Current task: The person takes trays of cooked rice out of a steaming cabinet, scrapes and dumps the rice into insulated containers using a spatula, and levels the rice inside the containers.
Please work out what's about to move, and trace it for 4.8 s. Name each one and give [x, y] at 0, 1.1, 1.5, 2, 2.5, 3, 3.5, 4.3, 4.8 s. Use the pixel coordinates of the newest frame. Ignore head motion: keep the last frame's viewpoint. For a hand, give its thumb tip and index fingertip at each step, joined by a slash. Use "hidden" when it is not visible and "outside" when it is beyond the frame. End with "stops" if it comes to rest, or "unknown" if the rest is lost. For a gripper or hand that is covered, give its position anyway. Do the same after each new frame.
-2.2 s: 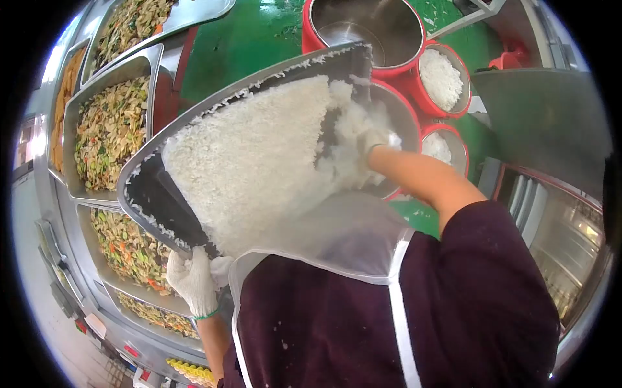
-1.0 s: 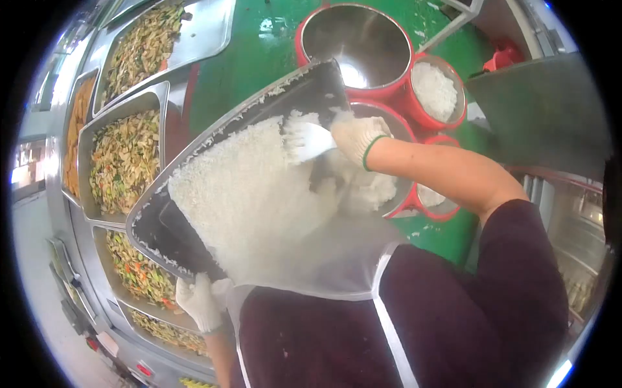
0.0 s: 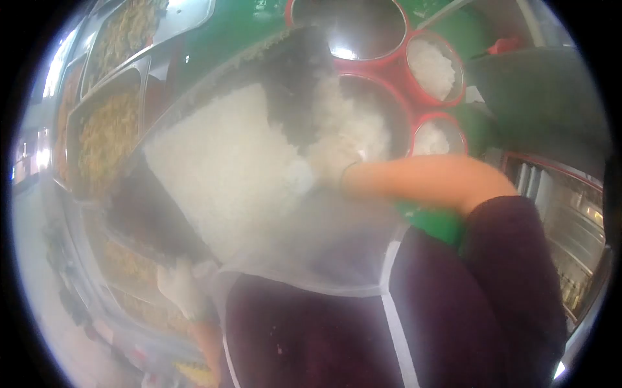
dark metal rice tray: [224, 160] [226, 159] [225, 155] [224, 150] [227, 133] [237, 30] outside outside outside
white slotted spatula: [303, 176] [348, 138] [362, 127] [349, 99] [312, 74] [361, 3] outside [332, 22] [371, 14]
white cloth: [204, 272] [208, 281] [204, 284] [202, 281] [187, 266] [95, 155] outside outside outside
slab of cooked rice: [225, 170] [237, 169] [235, 170] [239, 164] [246, 154] [253, 45] outside outside outside
left hand: [181, 258]/[175, 248] [184, 267]/[178, 259] [180, 270]/[174, 264] [179, 265]/[173, 259] [161, 249]/[159, 245] [79, 109]/[80, 105] unknown
right hand: [327, 169]/[328, 164] [331, 108]/[336, 103] [390, 131]/[387, 121] [388, 119]/[383, 107] [329, 96]/[329, 98] [374, 34]/[369, 37] [380, 15]/[386, 20] [358, 24]/[360, 25] [399, 33]/[401, 28]

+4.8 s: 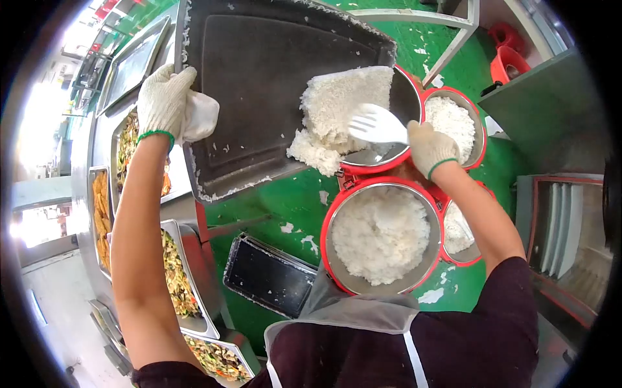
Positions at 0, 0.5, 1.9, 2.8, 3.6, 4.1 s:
dark metal rice tray: [282, 92] [285, 94] [295, 102] [304, 69] [310, 67] [249, 75]
white slotted spatula: [381, 126] [404, 129] [392, 129] hidden [374, 109] [394, 122]
white cloth: [199, 115] [215, 108] [275, 195] [255, 148] [246, 163] [160, 202]
slab of cooked rice: [342, 109] [353, 114] [371, 109] [373, 124] [360, 141] [360, 141]
left hand: [191, 70]/[186, 83] [204, 60]/[198, 72] [262, 136]/[247, 156] [240, 92]/[231, 94] [245, 102]/[218, 109] [115, 130]/[118, 123]
right hand: [415, 145]/[416, 135] [431, 132]/[430, 131] [421, 157]/[424, 139] [396, 100]/[399, 99] [398, 113]/[397, 115] [420, 153]/[425, 141]

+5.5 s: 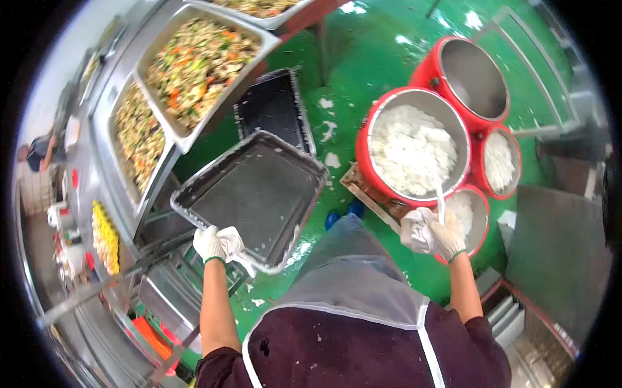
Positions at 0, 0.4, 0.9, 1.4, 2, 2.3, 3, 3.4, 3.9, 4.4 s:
dark metal rice tray: [253, 199] [272, 157] [280, 124] stops
white slotted spatula: [436, 175] [450, 197] [411, 168] [436, 163] [421, 120] [400, 128] [438, 178] [391, 154] [407, 122] [430, 155]
white cloth: [231, 243] [270, 196] [281, 187] [330, 158] [358, 146] [358, 151] [358, 152] [357, 155] [358, 147] [344, 167]
white cloth: [419, 230] [432, 241] [382, 206] [333, 175] [359, 133] [358, 134] [359, 136] [359, 139] [360, 134] [345, 155]
left hand: [214, 227]/[211, 228] [263, 194]/[252, 193] [286, 176]/[278, 161] [339, 156]/[334, 152] [369, 145]/[364, 141] [370, 143]/[360, 135] [373, 144]/[351, 135] [368, 150]/[350, 141] [373, 143]/[352, 135] [361, 161]/[348, 159]
right hand: [429, 217]/[432, 217] [441, 230]/[443, 227] [393, 200]/[394, 195] [421, 184]/[420, 188] [421, 133]/[429, 131] [408, 148]/[404, 136] [436, 204]/[436, 201] [392, 161]/[400, 168] [423, 142]/[420, 128] [435, 176]/[436, 162]

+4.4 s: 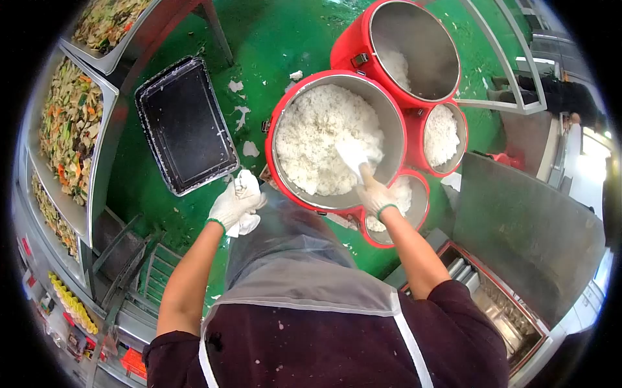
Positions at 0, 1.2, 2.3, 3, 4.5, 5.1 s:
white slotted spatula: [354, 157] [347, 185] [363, 250] hidden [446, 327] [458, 317]
white cloth: [246, 206] [184, 243] [199, 236] [302, 299] [432, 309] [451, 300]
white cloth: [247, 185] [175, 234] [199, 223] [313, 290] [443, 300] [459, 291]
left hand: [263, 197]/[250, 189] [183, 244]/[182, 236] [209, 244]/[196, 220] [317, 304]/[309, 281] [449, 292]/[442, 300] [462, 282]/[460, 292]
right hand: [360, 184]/[361, 164] [343, 216]/[349, 205] [353, 280]/[366, 264] [329, 321]/[329, 317] [434, 326]/[432, 325] [447, 318]/[445, 319]

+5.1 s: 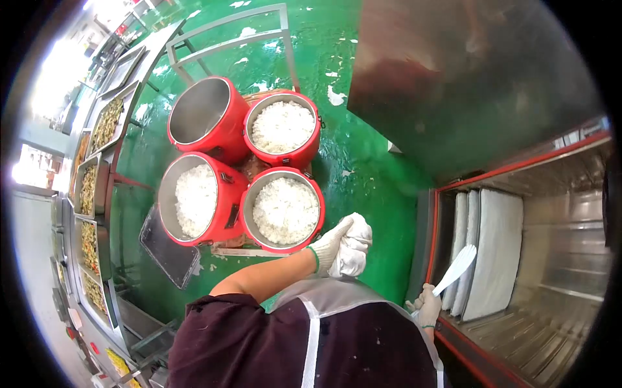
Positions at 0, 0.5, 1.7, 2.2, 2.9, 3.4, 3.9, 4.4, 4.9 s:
white slotted spatula: [456, 269] [454, 234] [435, 247] [428, 154] [345, 60] [344, 56] [330, 40] [341, 27] [329, 16]
white cloth: [351, 253] [357, 246] [371, 229] [347, 207] [287, 131] [291, 100] [269, 90] [244, 54] [241, 18]
white cloth: [358, 232] [363, 219] [375, 205] [339, 188] [273, 122] [277, 96] [251, 93] [231, 59] [228, 21]
left hand: [348, 218]/[359, 232] [346, 201]/[364, 215] [357, 192]/[382, 204] [316, 177]/[344, 177] [264, 119]/[271, 124] [257, 107]/[272, 92] [240, 104]/[248, 90] [219, 68]/[227, 57] [224, 22]/[228, 28]
right hand: [429, 284]/[427, 287] [426, 268]/[424, 262] [419, 277]/[417, 277] [428, 190]/[426, 188] [372, 57]/[371, 53] [368, 54]/[369, 53] [347, 46]/[350, 47] [357, 31]/[361, 32] [347, 18]/[348, 19]

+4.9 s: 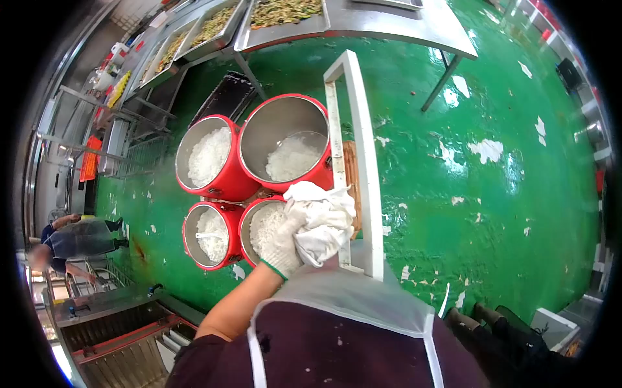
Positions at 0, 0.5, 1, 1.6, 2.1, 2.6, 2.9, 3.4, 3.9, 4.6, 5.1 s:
white slotted spatula: [445, 300] [467, 167] [325, 115] [319, 143] [380, 138] [441, 133] [479, 145] [537, 176] [570, 196] [587, 187] [587, 169]
white cloth: [321, 231] [340, 230] [346, 206] [342, 217] [403, 209] [470, 197] [497, 206] [534, 225] [560, 232] [582, 214] [588, 201]
white cloth: [323, 204] [327, 215] [340, 202] [336, 219] [399, 214] [468, 200] [496, 211] [535, 228] [561, 235] [583, 217] [588, 201]
slab of cooked rice: [294, 158] [294, 158] [294, 158] hidden hidden hidden hidden [424, 161] [472, 175] [514, 173] [530, 180]
wooden platform cart with metal handle: [255, 197] [255, 197] [347, 175] [364, 159] [405, 160] [465, 166] [493, 171] [536, 182] [564, 190] [584, 186] [589, 191]
large red insulated container: [214, 157] [214, 157] [214, 157] [214, 157] [329, 97] [424, 105] [470, 115] [534, 136] [571, 159] [592, 169] [597, 185]
large red insulated container: [287, 143] [287, 143] [287, 143] [287, 143] [311, 139] [353, 137] [376, 140] [430, 147] [479, 159] [521, 160] [535, 158]
small red insulated container: [267, 232] [267, 232] [267, 232] [267, 232] [299, 238] [333, 236] [356, 239] [408, 248] [456, 252] [509, 241] [530, 225]
small red insulated container: [211, 235] [211, 235] [211, 235] [211, 235] [339, 188] [438, 193] [483, 197] [543, 199] [575, 206] [594, 204] [596, 216]
left hand: [293, 208]/[314, 203] [347, 228]/[335, 221] [357, 209]/[331, 218] [354, 217]/[336, 235] [412, 208]/[397, 228] [476, 195]/[466, 212] [503, 206]/[492, 220] [540, 224]/[532, 239] [564, 236]/[560, 244] [585, 217]/[582, 224] [592, 203]/[586, 205]
right hand: [428, 324]/[429, 325] [467, 200]/[466, 198] [372, 122]/[370, 117] [352, 118]/[343, 118] [406, 116]/[395, 110] [460, 117]/[452, 111] [494, 133]/[483, 126] [541, 164]/[533, 155] [570, 186]/[566, 176] [586, 179]/[583, 171] [588, 162]/[586, 159]

